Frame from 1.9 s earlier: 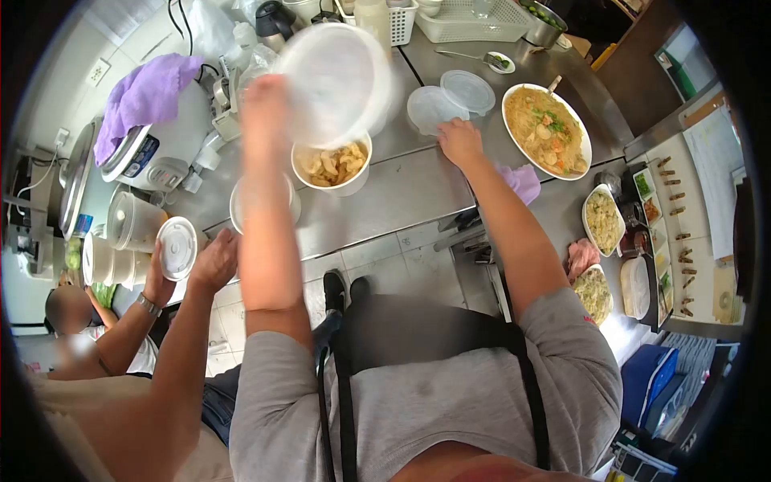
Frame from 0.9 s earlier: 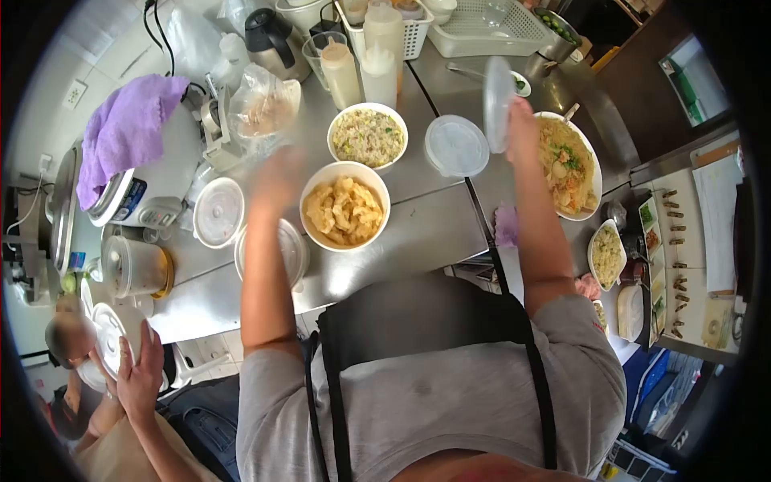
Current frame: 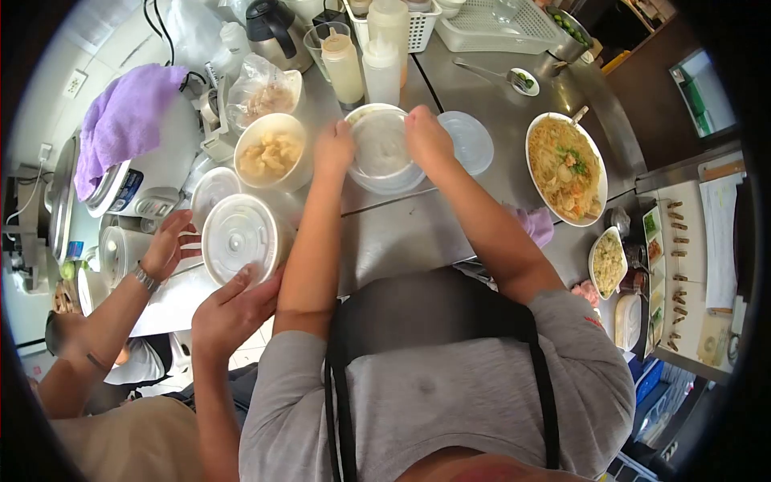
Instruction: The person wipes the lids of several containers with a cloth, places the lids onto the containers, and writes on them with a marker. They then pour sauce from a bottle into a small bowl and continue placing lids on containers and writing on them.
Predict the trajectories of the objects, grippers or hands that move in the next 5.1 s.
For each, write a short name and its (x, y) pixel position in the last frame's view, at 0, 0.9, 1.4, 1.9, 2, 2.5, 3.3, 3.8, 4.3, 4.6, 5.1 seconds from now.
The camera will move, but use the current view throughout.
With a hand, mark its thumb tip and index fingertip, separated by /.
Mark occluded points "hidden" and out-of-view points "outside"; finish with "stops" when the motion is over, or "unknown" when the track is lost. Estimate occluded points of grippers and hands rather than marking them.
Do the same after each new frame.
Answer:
paper tub of fried rice: (382, 147) (395, 156) (392, 158) (402, 157) (404, 158) (404, 157) (397, 191) (398, 190) (397, 188) (389, 175) (385, 181)
clear plastic lid: (381, 141) (403, 152) (401, 153) (406, 152) (407, 154) (404, 155) (396, 189) (397, 187) (396, 186) (389, 174) (387, 174)
oval platter of noodles: (566, 169) (569, 168) (586, 121) (588, 104) stops
small purple cloth: (534, 224) (534, 224) (534, 224) (534, 224) (534, 224) (534, 224) (534, 224) (534, 224) (534, 224) (534, 224) (502, 226)
left hand: (352, 125)/(346, 130) (363, 144)/(365, 131) (363, 144)/(362, 132) (366, 140)/(367, 130) (368, 140)/(370, 132) (367, 136)/(370, 130) (357, 171)/(356, 159) (355, 164)/(352, 154) (355, 162)/(349, 152) (352, 165)/(346, 156) (331, 214)/(327, 202)
right hand: (408, 115)/(416, 115) (566, 220)/(562, 213) (586, 152)/(580, 146) (522, 99)/(511, 99) (447, 107)/(440, 106) (408, 118)/(407, 121) (387, 149)/(391, 147) (388, 147)/(387, 147) (414, 126)/(410, 123) (496, 135)/(496, 128) (501, 230)/(498, 212)

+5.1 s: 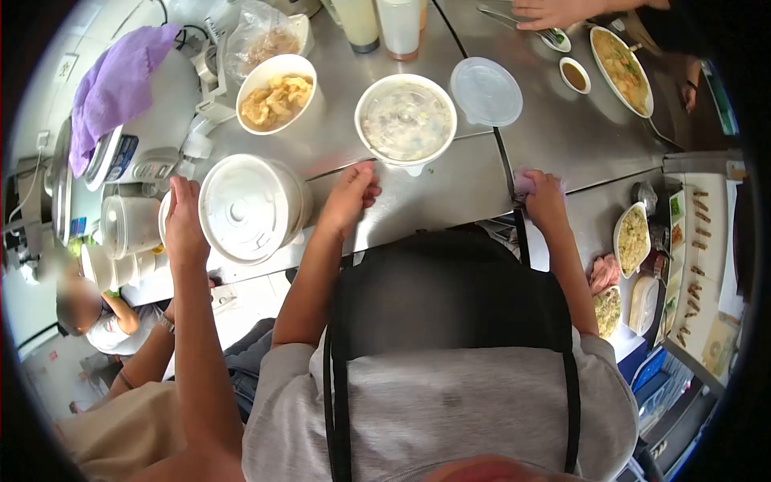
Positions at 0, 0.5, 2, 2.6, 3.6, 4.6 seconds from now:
small purple cloth: (530, 184) (448, 174) (312, 227) stops
white marker pen: hidden hidden (216, 255) (217, 198) (218, 175) (215, 147)
black marker cap: hidden hidden (219, 303) (177, 198) (210, 236) hidden
left hand: (341, 162)/(337, 149) (252, 264)/(249, 248) (222, 296)/(206, 274) (181, 187)/(186, 189) (213, 225)/(213, 224) (212, 223)/(212, 220)
right hand: (529, 189)/(526, 168) (443, 201)/(426, 186) (203, 240)/(205, 225) (203, 201)/(202, 202) (212, 213)/(221, 205) (209, 184)/(219, 179)

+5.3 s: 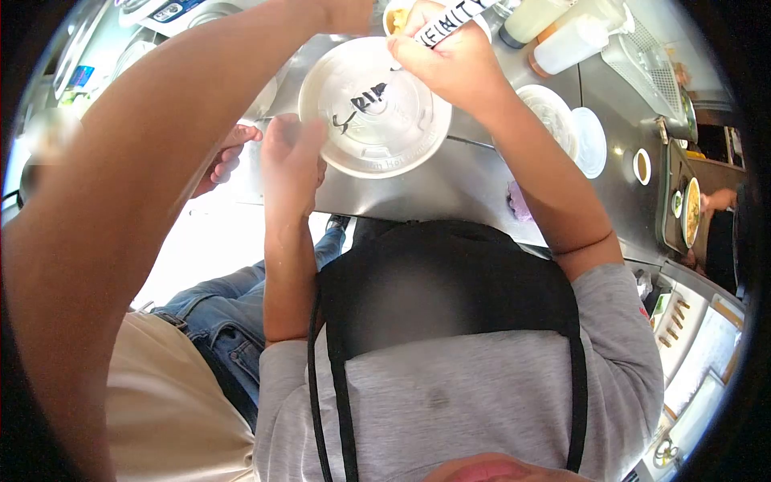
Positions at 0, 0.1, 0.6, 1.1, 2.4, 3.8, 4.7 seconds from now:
white tub with clear lid: (213, 93) (213, 93) (213, 93) (213, 93) (213, 93) (213, 93) (250, 75)
white tub with clear lid: (375, 107) (375, 108) (290, 200) (285, 161) (302, 161) (294, 174) (290, 186)
white tub with clear lid: hidden hidden (351, 113) (399, 115) stops
white marker pen: (448, 24) (446, 32) (448, 86) (445, 84) (440, 73) (467, 18) (311, 11)
black marker cap: hidden hidden (235, 251) hidden (395, 192) hidden hidden
left hand: (317, 124)/(313, 123) (317, 122)/(313, 123) (252, 235)/(252, 231) (262, 203)/(263, 206) (396, 197)/(394, 154) (304, 143)/(306, 133) (232, 92)/(236, 103)
right hand: (394, 50)/(408, 52) (395, 49)/(410, 53) (390, 80)/(391, 74) (397, 100)/(402, 96) (403, 97)/(415, 98) (405, 13)/(404, 11) (259, 20)/(263, 20)

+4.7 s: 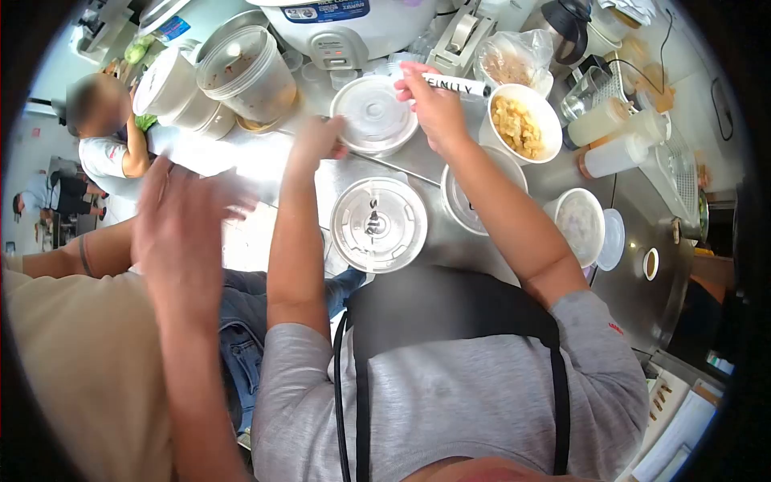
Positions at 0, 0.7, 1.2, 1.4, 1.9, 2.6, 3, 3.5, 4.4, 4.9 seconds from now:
white tub with clear lid: (373, 116) (377, 112) (378, 113) (378, 112) (381, 113) (383, 111) (391, 113) (532, 205) (609, 276) hidden
white marker pen: (446, 84) (408, 80) (414, 76) (416, 73) (420, 69) (427, 66) (593, 128) (621, 230) (685, 282) (663, 95)
black marker cap: hidden (345, 119) (345, 117) (345, 117) (347, 116) (347, 115) (382, 142) (446, 199) (606, 141) (655, 124)
left hand: (342, 120)/(339, 130) (360, 120)/(358, 133) (362, 119)/(363, 136) (362, 119)/(363, 136) (364, 119)/(365, 135) (364, 119)/(356, 126) (362, 132)/(354, 128) (476, 210)/(456, 197) (667, 290)/(671, 257) (666, 97)/(664, 102)
right hand: (404, 73)/(400, 71) (379, 97)/(387, 96) (385, 93)/(393, 91) (386, 93)/(394, 91) (395, 86)/(403, 85) (403, 83)/(412, 82) (561, 90)/(557, 78) (599, 206)/(594, 201) (690, 320)/(696, 274) (719, 326)/(723, 318)

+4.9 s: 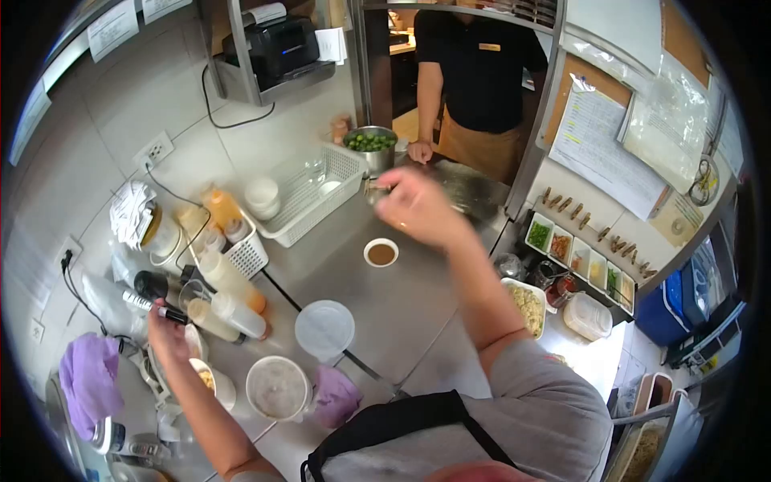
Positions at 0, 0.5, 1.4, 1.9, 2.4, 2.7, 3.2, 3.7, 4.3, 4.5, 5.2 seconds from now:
white marker pen: (152, 306) (145, 325) (138, 346) hidden hidden hidden hidden hidden hidden hidden hidden
small clear plastic bag: hidden hidden (125, 282) (121, 269) (102, 268) (104, 246) (423, 70) (483, 114) (486, 137) (481, 141) (484, 129)
left hand: (152, 304)/(160, 300) (134, 333)/(130, 330) (141, 351)/(135, 353) (128, 318)/(115, 314) (127, 260)/(125, 261) (132, 260)/(128, 260) (125, 267)/(112, 275) (91, 308)/(92, 309) (85, 354)/(81, 357) (88, 365)/(84, 370) (99, 396)/(99, 406)
right hand: (379, 208)/(381, 188) (409, 64)/(413, 53) (115, 268)/(111, 268) (104, 248)/(109, 246) (98, 261)/(100, 258) (104, 226)/(106, 217) (461, 90)/(465, 93) (493, 116)/(493, 115) (485, 142)/(482, 150) (479, 145)/(478, 152) (484, 133)/(482, 140)

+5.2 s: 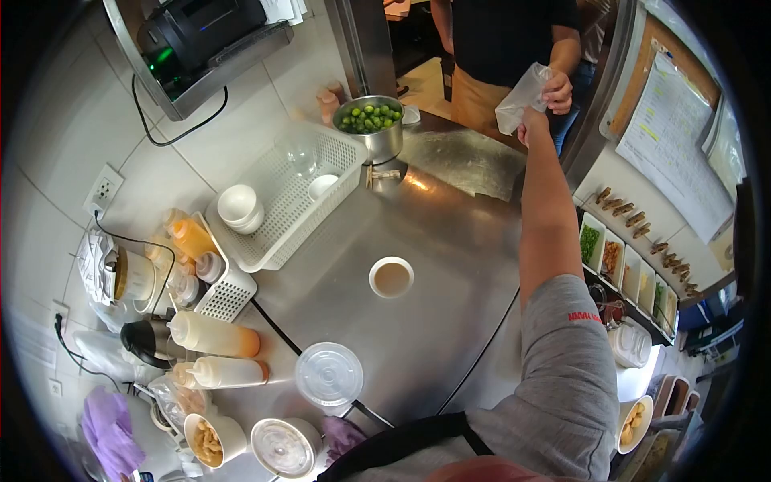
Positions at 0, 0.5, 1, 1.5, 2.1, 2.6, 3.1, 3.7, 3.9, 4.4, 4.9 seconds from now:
paper tub of fried food: (213, 440) (213, 440) (213, 440) (213, 440) (213, 440) (218, 469) (214, 474) (214, 474) (214, 474) hidden hidden
paper tub of fried rice: (284, 447) (284, 447) (284, 447) (284, 447) (261, 454) (263, 451) (263, 451) (263, 451) (263, 451) (263, 451) hidden
clear plastic lid: (282, 448) (282, 448) (282, 448) (282, 448) (259, 456) (260, 453) (260, 453) (260, 453) (260, 453) (260, 453) hidden
small clear plastic bag: (524, 98) (502, 113) stops
left hand: (122, 471)/(124, 473) (123, 481)/(118, 481) outside outside (206, 458)/(199, 446) (205, 480)/(200, 469) outside outside (235, 471)/(233, 461) (165, 16)/(154, 10) outside
right hand: (525, 103)/(522, 113) (474, 52)/(488, 43) (253, 282)/(251, 192) (311, 457)/(319, 436) (285, 469)/(283, 461) (314, 405)/(316, 397) (332, 398)/(333, 391) (346, 402)/(349, 396) (344, 403)/(343, 395) (440, 291)/(441, 289) (437, 293)/(438, 290)

